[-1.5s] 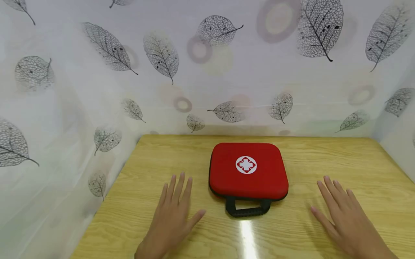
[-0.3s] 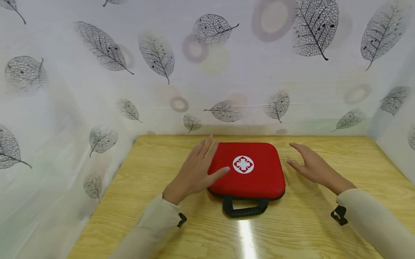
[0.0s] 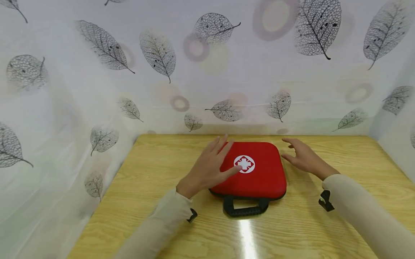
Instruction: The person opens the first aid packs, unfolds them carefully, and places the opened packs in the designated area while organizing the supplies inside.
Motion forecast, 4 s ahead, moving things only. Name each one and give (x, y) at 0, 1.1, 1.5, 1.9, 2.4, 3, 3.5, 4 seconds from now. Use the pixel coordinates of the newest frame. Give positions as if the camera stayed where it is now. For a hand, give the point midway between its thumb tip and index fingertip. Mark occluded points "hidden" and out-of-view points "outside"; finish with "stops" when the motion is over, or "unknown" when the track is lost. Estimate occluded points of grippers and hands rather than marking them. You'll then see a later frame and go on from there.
left hand: (236, 154) (247, 177) stops
right hand: (282, 148) (272, 151) (274, 152) (275, 152) (276, 150) (277, 151) (280, 157) (284, 165)

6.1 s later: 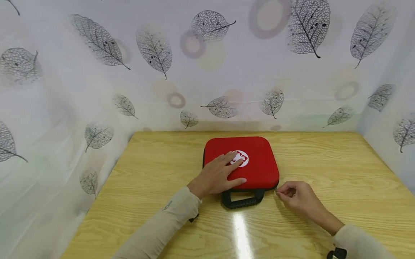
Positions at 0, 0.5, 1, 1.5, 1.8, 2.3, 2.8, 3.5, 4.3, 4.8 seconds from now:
red zippered first aid case: (241, 165) (241, 165) (238, 163) (232, 163) (228, 165) (227, 165) (230, 167) (233, 167) stops
left hand: (243, 171) (243, 171) (241, 169) (231, 170) (228, 172) (229, 174) (231, 177) (235, 177) stops
right hand: (276, 196) (271, 198) (274, 190) (273, 179) (271, 172) (270, 163) (267, 156) (263, 149) (266, 152) (268, 160)

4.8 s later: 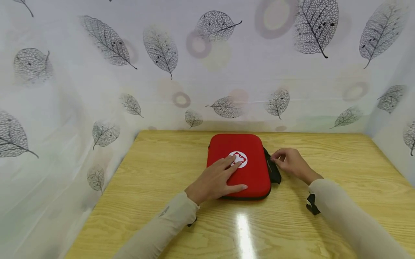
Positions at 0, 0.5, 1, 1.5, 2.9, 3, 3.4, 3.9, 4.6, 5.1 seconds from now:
red zippered first aid case: (238, 166) (238, 166) (238, 166) (239, 166) (238, 165) (238, 165) (235, 165) (229, 166) (230, 167) (232, 168)
right hand: (272, 161) (274, 166) (279, 176) (279, 187) (271, 204) (272, 202) (276, 191) (276, 175) (273, 159) (269, 152)

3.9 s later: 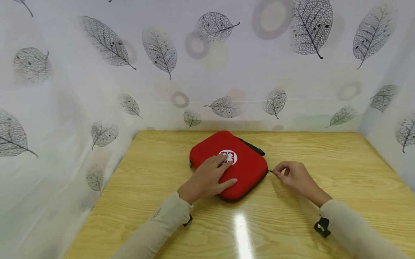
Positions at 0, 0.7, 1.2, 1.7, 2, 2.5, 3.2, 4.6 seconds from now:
right hand: (274, 173) (271, 158) (267, 151) (268, 154) (271, 160) (274, 170) (276, 187) (275, 182)

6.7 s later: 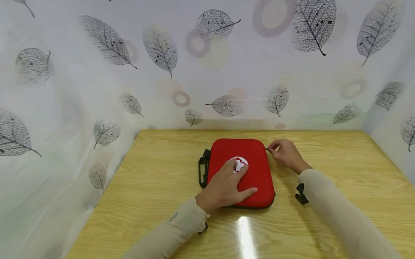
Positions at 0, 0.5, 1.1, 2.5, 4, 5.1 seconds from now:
red zippered first aid case: (240, 172) (241, 170) (240, 169) (241, 168) (249, 163) (254, 166)
left hand: (251, 178) (252, 175) (218, 178) (214, 196) (244, 169) (270, 169)
right hand: (269, 151) (271, 154) (272, 152) (264, 170) (277, 163) (272, 161)

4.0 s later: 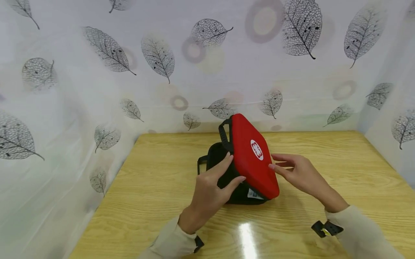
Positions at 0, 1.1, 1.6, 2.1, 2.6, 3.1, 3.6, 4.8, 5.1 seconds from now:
red zippered first aid case: (244, 163) (247, 165) (252, 165) (260, 164) (256, 164) (249, 165) stops
left hand: (238, 168) (262, 168) (227, 165) (204, 179) (201, 181) (191, 178) stops
right hand: (271, 162) (264, 159) (283, 155) (307, 153) (320, 158) (318, 173) (316, 185) (291, 174) (266, 176)

